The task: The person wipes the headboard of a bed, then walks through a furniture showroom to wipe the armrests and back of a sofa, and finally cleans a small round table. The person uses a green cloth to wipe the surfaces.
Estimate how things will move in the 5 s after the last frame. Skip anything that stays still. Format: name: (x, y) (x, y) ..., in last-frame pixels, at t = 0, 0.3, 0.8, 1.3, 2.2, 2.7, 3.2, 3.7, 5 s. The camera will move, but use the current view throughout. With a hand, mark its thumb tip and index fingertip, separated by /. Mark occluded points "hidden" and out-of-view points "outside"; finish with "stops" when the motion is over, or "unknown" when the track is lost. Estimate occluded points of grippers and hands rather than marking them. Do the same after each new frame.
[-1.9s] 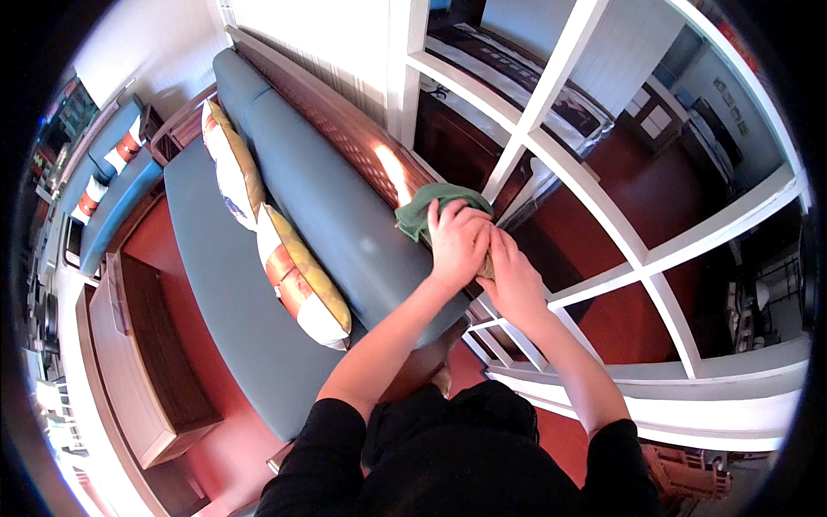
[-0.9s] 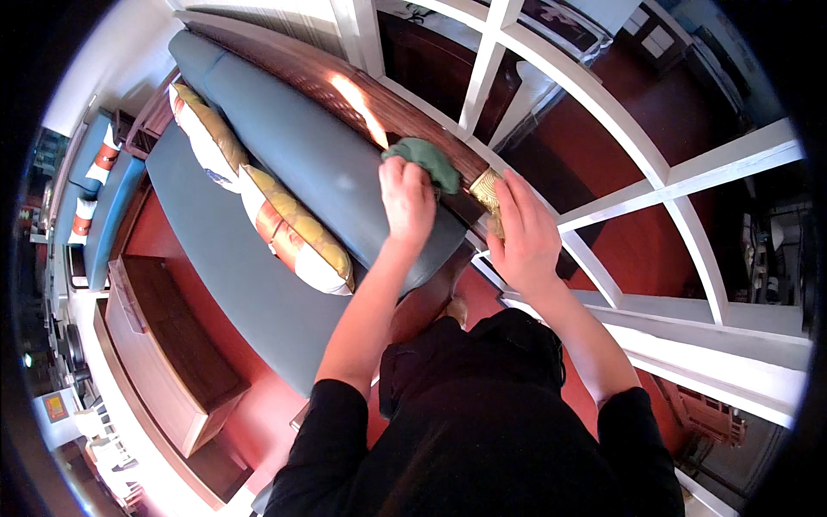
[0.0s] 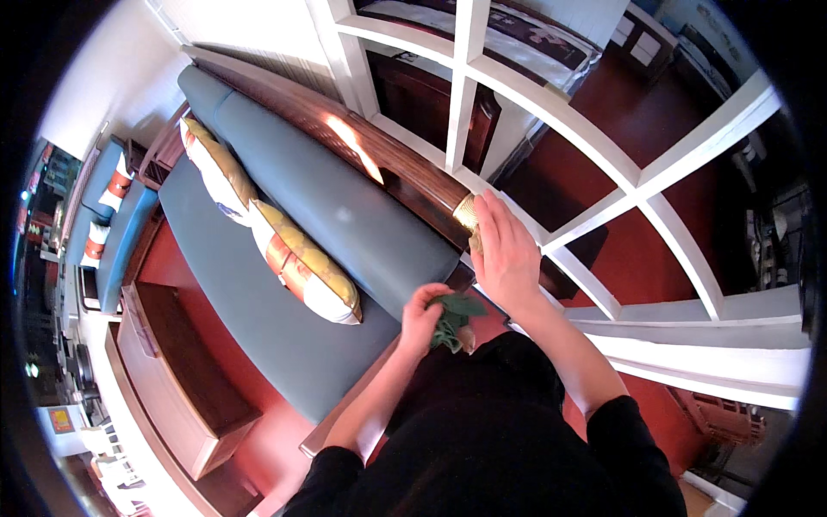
green cloth: (452, 317) (435, 205) (434, 155) (428, 178) (433, 176) (432, 173) (435, 178) (434, 177) (354, 117)
small tan rag: (476, 240) (490, 237) (486, 243) (478, 241) (492, 242) (491, 233) (526, 241) (489, 288) (381, 159)
left hand: (440, 306)/(447, 287) (436, 244)/(450, 198) (469, 176)/(465, 171) (456, 225)/(455, 208) (447, 191)/(445, 164) (446, 190)/(442, 162) (446, 190)/(443, 160) (444, 190)/(440, 159) (361, 112)/(353, 99)
right hand: (478, 245)/(483, 199) (480, 255)/(511, 196) (478, 216)/(494, 212) (484, 252)/(499, 207) (503, 255)/(505, 218) (470, 208)/(467, 220) (536, 235)/(519, 226) (506, 276)/(475, 268) (398, 177)/(396, 128)

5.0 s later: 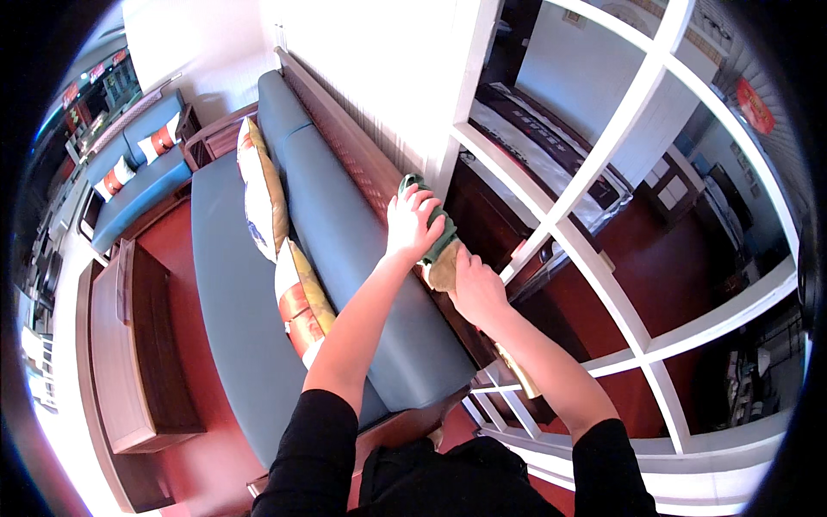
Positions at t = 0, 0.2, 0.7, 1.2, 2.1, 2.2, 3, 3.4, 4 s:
green cloth: (433, 220) (419, 208) (404, 186) (453, 246) (470, 260) (470, 260) outside (209, 516) (160, 498)
small tan rag: (443, 269) (427, 248) (414, 227) (466, 287) hidden hidden (248, 513) outside (141, 491)
left hand: (440, 218)/(438, 203) (430, 200)/(428, 187) (418, 188)/(417, 178) (468, 254)/(467, 239) (511, 289)/(505, 276) (510, 287)/(506, 277) (237, 507)/(248, 499) (193, 511)/(202, 498) (151, 489)/(153, 480)
right hand: (452, 290)/(467, 246) (439, 251)/(450, 223) (428, 229)/(432, 212) (458, 294)/(480, 263) (493, 316)/(515, 290) (493, 316)/(515, 289) outside/(236, 498) outside/(200, 506) (148, 496)/(132, 480)

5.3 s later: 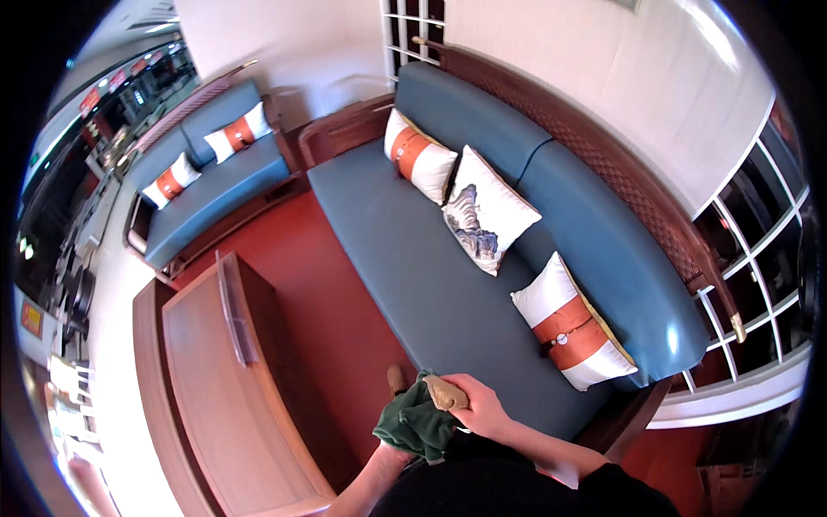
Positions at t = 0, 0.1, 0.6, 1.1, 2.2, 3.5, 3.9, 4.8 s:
green cloth: (413, 424) (411, 391) (381, 285) (415, 257) (674, 207) (621, 158) (587, 131) (582, 124)
small tan rag: (446, 393) (444, 364) (412, 267) (445, 239) (685, 245) (629, 184) (630, 184) (599, 150)
left hand: (411, 391)/(431, 383) (419, 365)/(437, 361) (393, 263)/(412, 264) (424, 235)/(445, 236) (663, 216)/(677, 207) (623, 175)/(635, 160) (586, 140)/(595, 123) (581, 133)/(589, 117)
right hand: (448, 404)/(444, 379) (445, 375)/(445, 351) (415, 281)/(417, 251) (446, 253)/(453, 222) (688, 251)/(701, 231) (638, 177)/(642, 160) (638, 187)/(638, 158) (600, 156)/(606, 124)

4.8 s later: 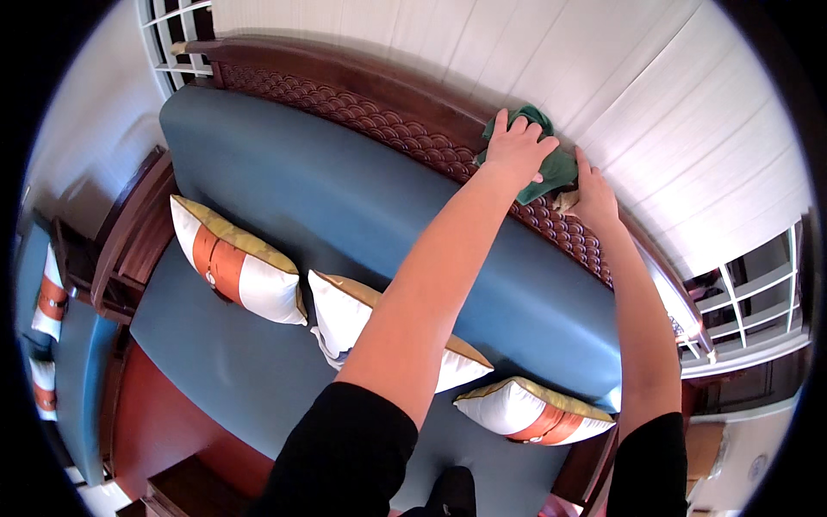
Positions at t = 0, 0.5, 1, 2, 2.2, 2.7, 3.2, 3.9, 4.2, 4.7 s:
green cloth: (536, 155) (524, 146) (500, 132) (428, 92) (383, 76) (379, 75) (327, 54) (265, 34) (249, 39) (209, 41)
small tan rag: (567, 202) (571, 207) (559, 199) (505, 163) (503, 166) (390, 110) (416, 116) (280, 65) (276, 66) (261, 70)
left hand: (536, 177)/(551, 141) (521, 172)/(542, 135) (497, 157)/(514, 117) (417, 112)/(435, 76) (377, 94)/(393, 60) (379, 95)/(393, 60) (316, 74)/(333, 41) (263, 57)/(269, 31) (244, 60)/(250, 31) (201, 56)/(206, 35)
right hand: (567, 211)/(579, 148) (573, 209)/(583, 171) (563, 209)/(575, 168) (516, 164)/(521, 111) (521, 164)/(523, 119) (418, 89)/(421, 76) (432, 110)/(430, 71) (289, 49)/(293, 42) (285, 47)/(290, 41) (273, 54)/(280, 40)

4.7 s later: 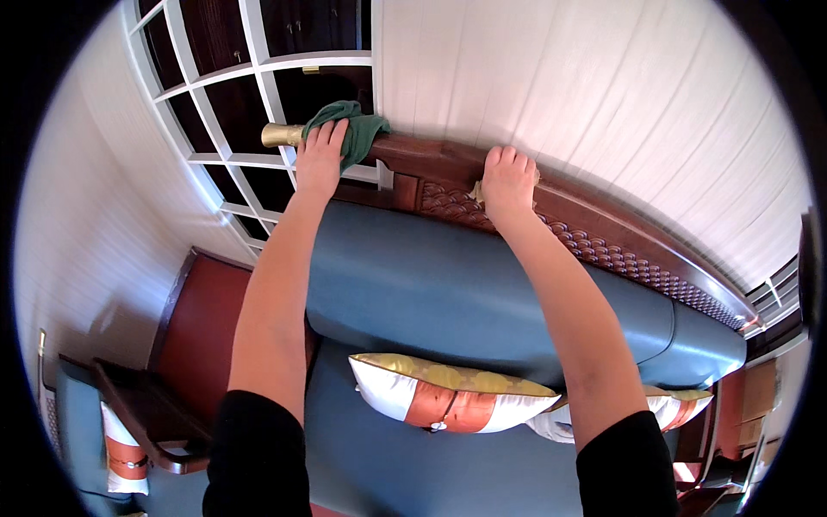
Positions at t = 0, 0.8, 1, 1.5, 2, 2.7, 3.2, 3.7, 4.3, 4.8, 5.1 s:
green cloth: (346, 129) (267, 369) (244, 398) (258, 404) (260, 398) (254, 444) (239, 507) (153, 448) (136, 422) (137, 422) (123, 406)
small tan rag: (479, 193) (497, 183) (498, 177) (521, 169) (402, 309) (265, 462) (239, 495) (206, 454) (134, 415) (130, 403) (114, 389)
left hand: (334, 153)/(340, 120) (261, 373)/(248, 363) (257, 410)/(236, 397) (296, 443)/(257, 405) (279, 423)/(266, 396) (272, 473)/(270, 461) (226, 500)/(233, 500) (166, 454)/(158, 449) (150, 419)/(139, 415) (145, 410)/(135, 407) (128, 387)/(120, 389)
right hand: (494, 172)/(499, 153) (507, 159)/(513, 150) (510, 154)/(515, 146) (532, 149)/(534, 136) (416, 240)/(405, 219) (264, 462)/(253, 448) (231, 491)/(228, 483) (199, 450)/(197, 443) (134, 416)/(126, 402) (130, 406)/(121, 389) (115, 393)/(105, 378)

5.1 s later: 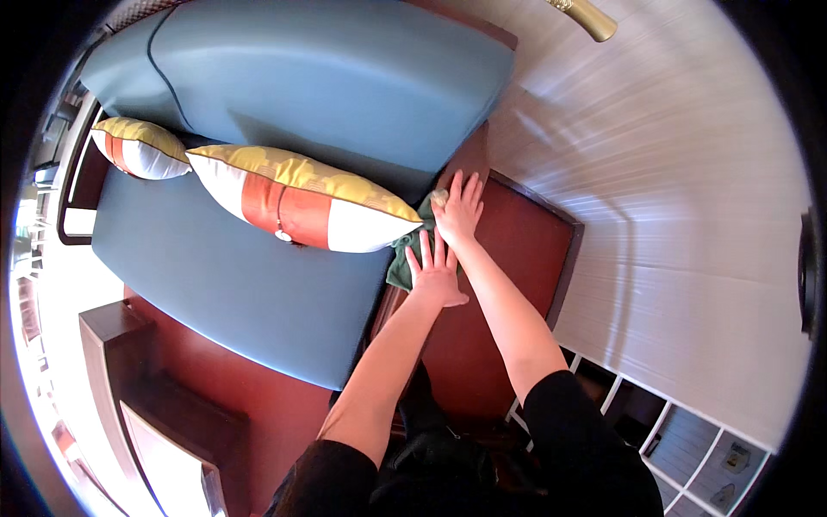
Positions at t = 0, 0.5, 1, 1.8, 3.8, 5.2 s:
green cloth: (413, 246) (445, 201) (427, 209) (394, 360) (268, 22) (365, 44)
small tan rag: (439, 199) (442, 181) (444, 164) (431, 348) (397, 15) (452, 43)
left hand: (462, 302)/(447, 240) (485, 259)/(460, 200) (476, 259)/(449, 199) (398, 382)/(396, 364) (307, 24)/(279, 9) (410, 83)/(392, 46)
right hand: (431, 200)/(458, 171) (463, 125)/(475, 105) (440, 166)/(451, 136) (412, 337)/(418, 316) (379, 43)/(358, 22) (428, 79)/(420, 62)

